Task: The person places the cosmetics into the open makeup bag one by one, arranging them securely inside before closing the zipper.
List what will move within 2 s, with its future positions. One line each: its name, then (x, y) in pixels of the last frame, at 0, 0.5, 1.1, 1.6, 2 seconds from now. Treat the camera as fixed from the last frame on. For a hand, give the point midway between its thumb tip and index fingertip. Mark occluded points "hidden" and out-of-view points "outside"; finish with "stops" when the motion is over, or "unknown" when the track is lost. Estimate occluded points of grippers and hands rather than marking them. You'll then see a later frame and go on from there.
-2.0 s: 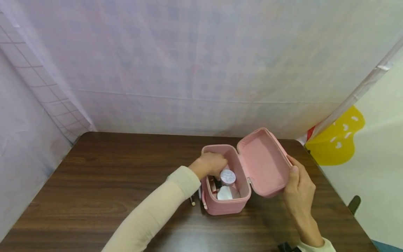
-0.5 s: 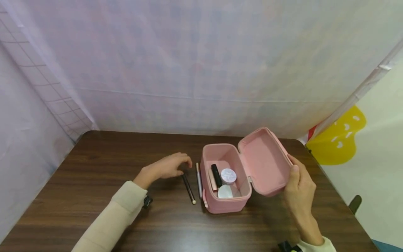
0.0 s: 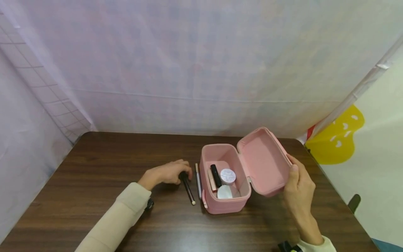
thin black makeup brush: (188, 189) (188, 190) (189, 191) (187, 185) (189, 175)
left hand: (191, 180) (191, 182) (192, 183) (190, 178) (192, 169)

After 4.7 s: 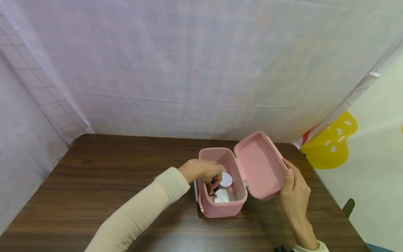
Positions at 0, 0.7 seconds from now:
left hand: (216, 181) (214, 155)

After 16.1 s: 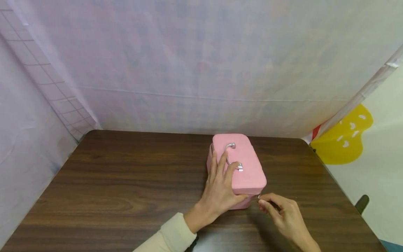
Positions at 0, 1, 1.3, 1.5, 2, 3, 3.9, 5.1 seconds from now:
left hand: (248, 180) (234, 183) (233, 182) (235, 182) (239, 182) (244, 183) (251, 185) (253, 185)

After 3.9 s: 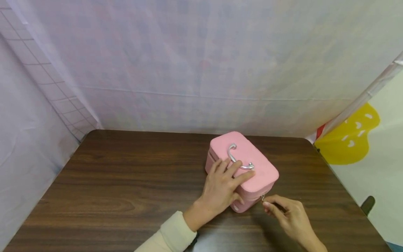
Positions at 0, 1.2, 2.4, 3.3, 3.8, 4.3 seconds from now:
left hand: (253, 186) (256, 186) (258, 185) (237, 168) (239, 168) (242, 168)

